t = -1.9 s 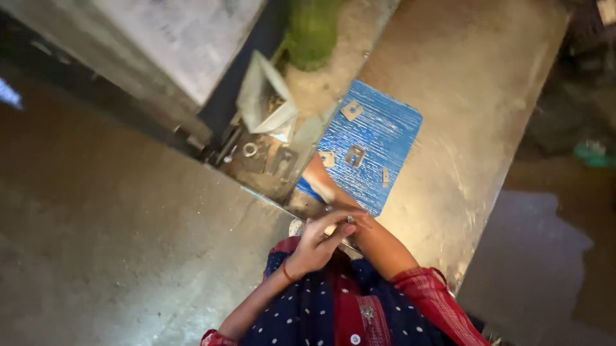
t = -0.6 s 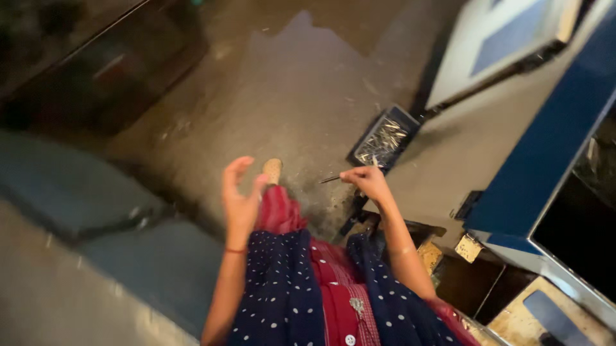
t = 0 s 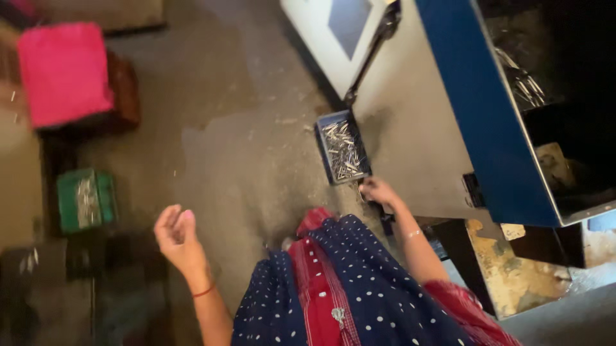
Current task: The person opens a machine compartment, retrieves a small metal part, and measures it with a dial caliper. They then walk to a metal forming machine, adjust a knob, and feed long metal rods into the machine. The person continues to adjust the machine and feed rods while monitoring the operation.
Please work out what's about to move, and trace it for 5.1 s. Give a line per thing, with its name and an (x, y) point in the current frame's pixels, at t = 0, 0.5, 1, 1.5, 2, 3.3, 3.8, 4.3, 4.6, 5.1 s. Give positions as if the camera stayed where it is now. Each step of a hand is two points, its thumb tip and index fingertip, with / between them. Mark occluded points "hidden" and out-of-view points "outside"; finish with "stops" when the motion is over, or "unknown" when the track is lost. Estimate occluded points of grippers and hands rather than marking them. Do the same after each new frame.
small metal pin: (362, 194) hidden hidden hidden hidden hidden hidden outside outside outside
left hand: (191, 214)/(179, 212) (235, 80)/(222, 61) (221, 9)/(216, 2) outside outside outside outside outside outside outside
right hand: (355, 185)/(362, 175) (347, 132)/(348, 132) outside outside outside outside outside outside outside outside

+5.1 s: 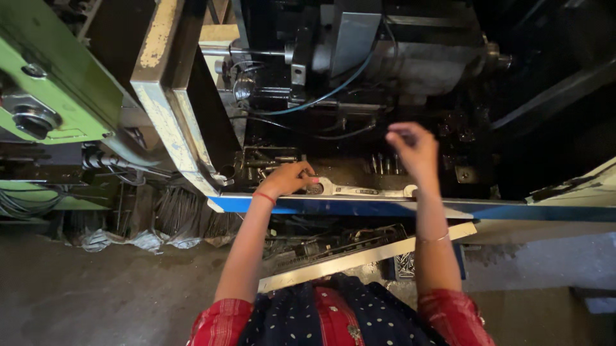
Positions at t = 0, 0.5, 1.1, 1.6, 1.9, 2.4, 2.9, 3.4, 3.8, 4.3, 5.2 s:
right hand: (388, 136)/(391, 128) (472, 95)/(505, 75) (453, 98)/(490, 68) (452, 96)/(491, 66) (450, 96)/(488, 66) (448, 98)/(490, 65) (449, 98)/(492, 63) (451, 97)/(494, 65) (452, 95)/(492, 67) stops

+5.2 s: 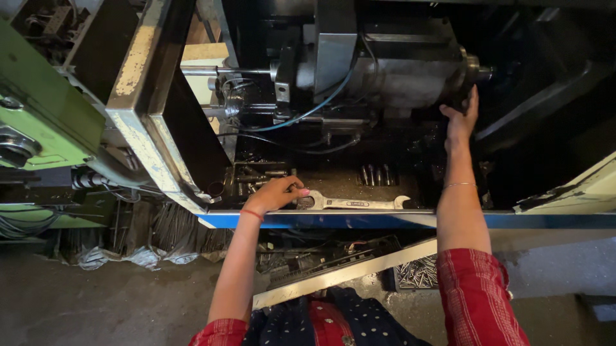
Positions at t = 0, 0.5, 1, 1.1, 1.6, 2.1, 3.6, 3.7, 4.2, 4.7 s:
left hand: (307, 193)/(300, 189) (308, 192)/(301, 188) (308, 191)/(302, 187) (309, 190)/(302, 186) (311, 190)/(303, 185) (315, 185)/(308, 184) (316, 176)/(306, 175) (313, 177)/(304, 176) (303, 185)/(296, 180) (301, 185)/(294, 181)
right hand: (442, 109)/(474, 80) (444, 109)/(476, 77) (445, 106)/(473, 75) (444, 106)/(473, 75) (446, 106)/(472, 73) (471, 87)/(469, 62) (431, 92)/(465, 58) (430, 93)/(464, 58) (419, 106)/(450, 69) (414, 109)/(435, 73)

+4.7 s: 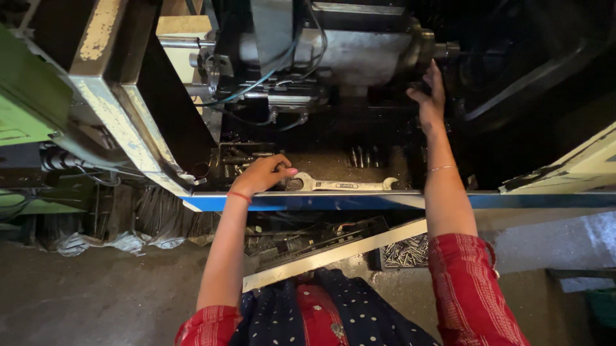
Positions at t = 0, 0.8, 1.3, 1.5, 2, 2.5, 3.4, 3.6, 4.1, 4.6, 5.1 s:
left hand: (295, 172)/(288, 168) (295, 174)/(288, 169) (297, 173)/(289, 168) (296, 173)/(289, 169) (290, 175)/(285, 168) (292, 174)/(285, 167) (294, 164)/(290, 157) (294, 165)/(291, 157) (293, 165)/(289, 159) (292, 163)/(289, 151) (294, 164)/(291, 152)
right hand: (409, 94)/(432, 57) (416, 86)/(430, 62) (416, 85)/(430, 60) (418, 86)/(450, 54) (417, 91)/(448, 58) (422, 83)/(440, 60) (403, 97)/(427, 64) (402, 98)/(426, 65) (421, 89)/(425, 87) (339, 164)/(343, 143) (332, 162)/(340, 132)

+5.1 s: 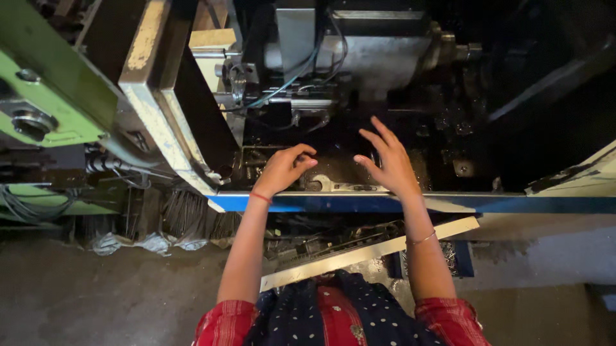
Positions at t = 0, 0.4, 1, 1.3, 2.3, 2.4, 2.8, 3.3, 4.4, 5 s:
left hand: (317, 165)/(314, 153) (320, 164)/(314, 153) (174, 130)/(119, 132) (91, 87)/outside (66, 111)/outside (66, 111)/outside unknown
right hand: (355, 163)/(362, 133) (351, 176)/(352, 152) (352, 172)/(354, 153) (352, 170)/(354, 151) (340, 170)/(342, 153) (341, 171)/(343, 154) (341, 181)/(345, 160) (332, 171)/(332, 160) outside outside

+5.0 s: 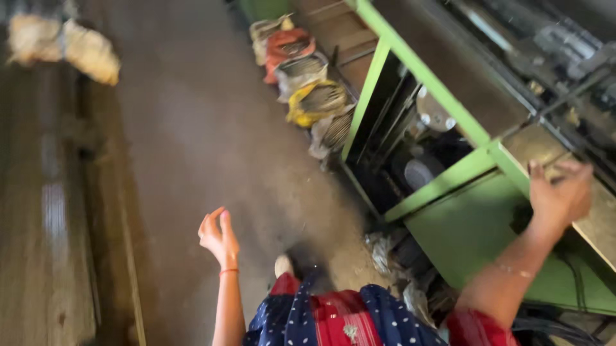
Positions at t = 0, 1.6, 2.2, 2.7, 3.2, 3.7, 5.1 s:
metal crank handwheel: (435, 109) (435, 127) (432, 141) (434, 145) (434, 150) (431, 148) (437, 141)
left hand: (227, 213)/(222, 211) outside outside outside outside outside outside
right hand: (535, 170)/(561, 172) (440, 138)/(445, 141) (440, 158)/(442, 158) (415, 137)/(417, 144) (415, 148)/(419, 154) (428, 153)/(433, 160) (446, 156)/(457, 154)

